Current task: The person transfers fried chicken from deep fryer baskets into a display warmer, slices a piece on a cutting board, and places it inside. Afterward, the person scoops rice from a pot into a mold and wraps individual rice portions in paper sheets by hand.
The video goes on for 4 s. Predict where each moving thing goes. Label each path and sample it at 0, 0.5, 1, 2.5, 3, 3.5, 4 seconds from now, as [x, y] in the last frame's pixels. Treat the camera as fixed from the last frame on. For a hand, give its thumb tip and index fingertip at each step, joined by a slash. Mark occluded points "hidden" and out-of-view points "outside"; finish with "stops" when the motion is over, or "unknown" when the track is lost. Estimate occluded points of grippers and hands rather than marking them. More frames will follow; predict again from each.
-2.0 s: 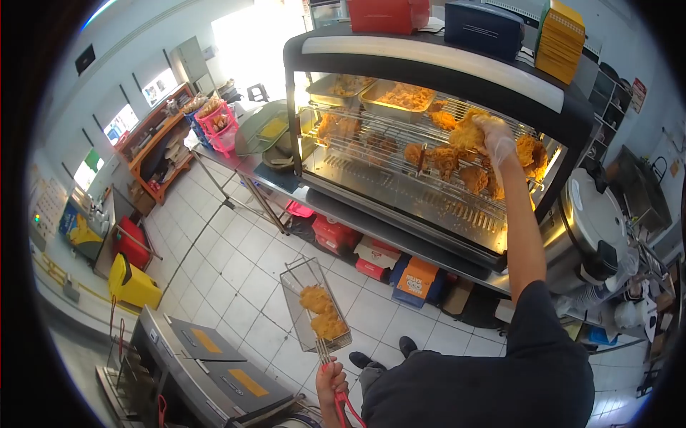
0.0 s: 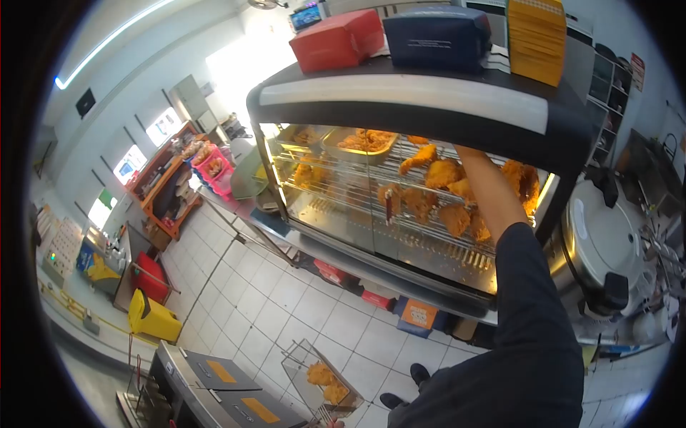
fried chicken piece: hidden hidden hidden [326, 338] [364, 330] [403, 231] [434, 157]

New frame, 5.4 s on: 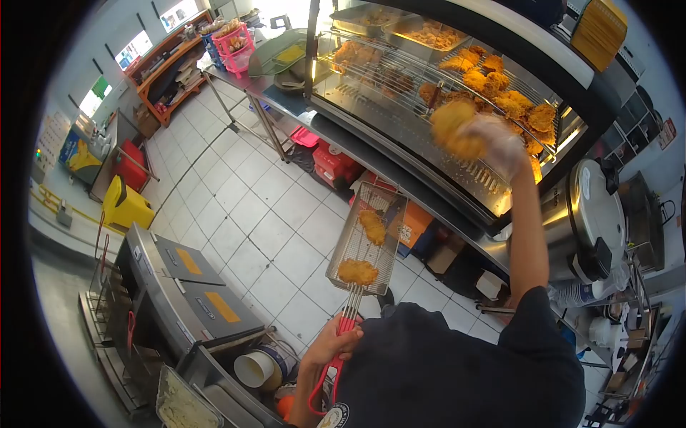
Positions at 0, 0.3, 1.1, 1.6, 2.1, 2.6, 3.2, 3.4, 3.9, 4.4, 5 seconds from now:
wire fryer basket with red handle: [368, 240] [355, 242] [373, 243] [378, 239] [370, 242] [367, 243] [367, 247] [360, 254] [304, 287] [234, 217] [201, 177]
fried chicken piece: [457, 128] [516, 91] [513, 90] [513, 90] [513, 90] [513, 90] [513, 90] [513, 90] [513, 90] [513, 90] hidden
fried chicken piece: [358, 272] [358, 272] [361, 281] [431, 190] [536, 108] [540, 108] [545, 109] [545, 109] hidden hidden hidden
small fried chicken piece: [372, 226] [372, 226] [372, 226] [372, 226] [372, 226] [372, 226] [372, 213] [375, 214] [336, 238] [254, 205] [260, 77]
left hand: [363, 332]/[359, 322] [358, 334]/[355, 324] [369, 351]/[367, 336] [367, 339]/[364, 326] [362, 333]/[360, 324] [362, 331]/[360, 323] [366, 342]/[363, 329] [367, 350]/[364, 339] [317, 356]/[318, 350] [238, 269]/[243, 268] [200, 193]/[202, 194]
right hand: [474, 131]/[466, 135] [520, 76]/[518, 84] [365, 275]/[365, 266] [439, 178]/[430, 176] [547, 112]/[549, 104] [546, 101]/[562, 102] [377, 224]/[385, 222] [371, 224]/[382, 221] [329, 253]/[338, 244] [262, 212]/[267, 215] [261, 81]/[262, 81]

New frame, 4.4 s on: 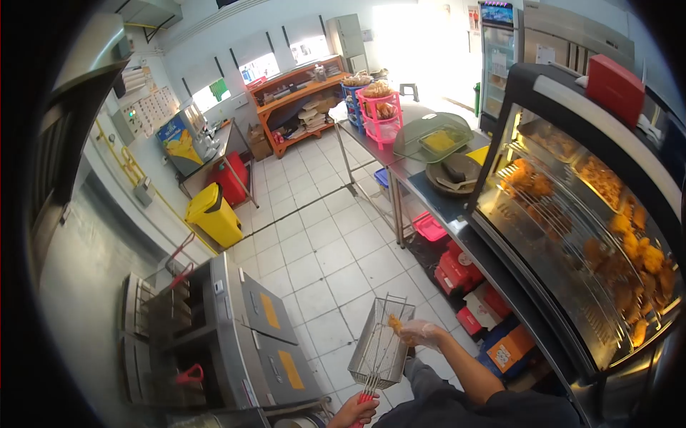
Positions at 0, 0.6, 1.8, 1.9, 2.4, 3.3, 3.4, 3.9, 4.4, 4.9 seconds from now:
wire fryer basket with red handle: [382, 342] [329, 258] [336, 193] [337, 191] [338, 191] [339, 198] [339, 201] [344, 192] [350, 187] [350, 186]
small fried chicken piece: [397, 325] [425, 176] [482, 162] stops
knife with yellow handle: hidden [478, 134] [488, 149] [488, 148] [492, 131] [485, 151] [481, 152] [481, 154] [481, 138] [492, 158]
left hand: [373, 399]/[377, 396] [326, 280]/[327, 280] [350, 193]/[347, 195] [351, 192]/[348, 194] [353, 190]/[351, 193] [337, 205]/[337, 206] [337, 208]/[337, 209] [339, 197]/[338, 203] [341, 193]/[342, 197] [346, 192]/[348, 195]
right hand: [402, 333]/[405, 337] [425, 176]/[424, 175] [490, 146]/[492, 150] [490, 147]/[492, 150] [494, 133]/[496, 135] [483, 150]/[488, 151] [482, 152]/[486, 151] [487, 167]/[489, 162] [490, 140]/[493, 144] [494, 172]/[497, 173]

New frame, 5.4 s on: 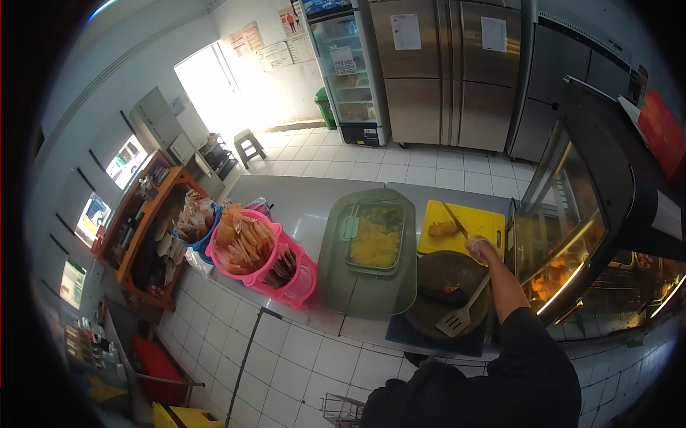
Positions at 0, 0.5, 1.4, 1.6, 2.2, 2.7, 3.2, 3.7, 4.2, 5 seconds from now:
wire fryer basket with red handle: [343, 411] [345, 406] [344, 398] [345, 398] [356, 399] [349, 400] [350, 397] [363, 415] outside outside
small fried chicken piece: [443, 229] [443, 229] [443, 229] [443, 229] [443, 229] [443, 229] [443, 232] [437, 221] [459, 208] [562, 335]
knife with yellow handle: [461, 227] [461, 228] [459, 227] [458, 226] [459, 228] [483, 227] [467, 216] stops
left hand: [351, 420]/[354, 418] [354, 421]/[355, 418] [349, 417]/[346, 411] [351, 418]/[348, 411] [358, 422]/[352, 415] [358, 421]/[355, 417] [359, 420]/[358, 415] outside outside outside
right hand: [467, 239]/[470, 240] [466, 231]/[470, 233] [465, 242]/[469, 238] [470, 248]/[468, 237] [464, 237]/[470, 235] [478, 224]/[483, 236] [458, 228]/[456, 221] [446, 227]/[449, 225] [464, 220]/[468, 218] [569, 348]/[585, 322]

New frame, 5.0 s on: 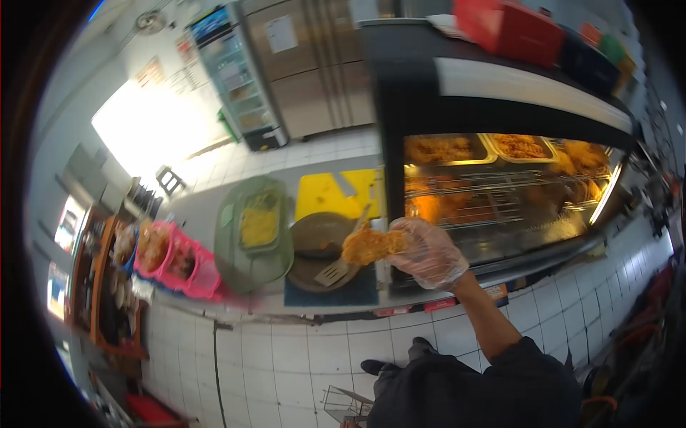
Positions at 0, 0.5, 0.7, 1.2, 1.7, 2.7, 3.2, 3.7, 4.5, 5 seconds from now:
wire fryer basket with red handle: [347, 406] [421, 384] [451, 371] [451, 387] [452, 406] hidden hidden hidden hidden hidden
small fried chicken piece: [373, 245] [578, 175] [607, 162] [596, 156] [599, 160] hidden hidden hidden hidden hidden

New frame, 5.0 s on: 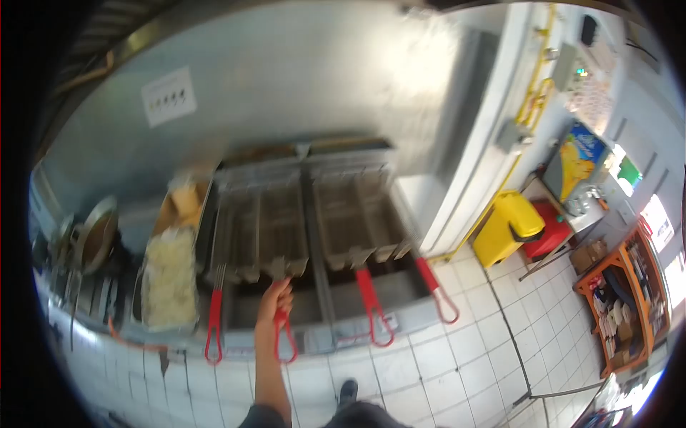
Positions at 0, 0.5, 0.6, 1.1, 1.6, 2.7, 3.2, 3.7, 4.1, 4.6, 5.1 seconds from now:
wire fryer basket with red handle: [282, 230] [306, 278] hidden hidden hidden hidden hidden hidden hidden hidden hidden

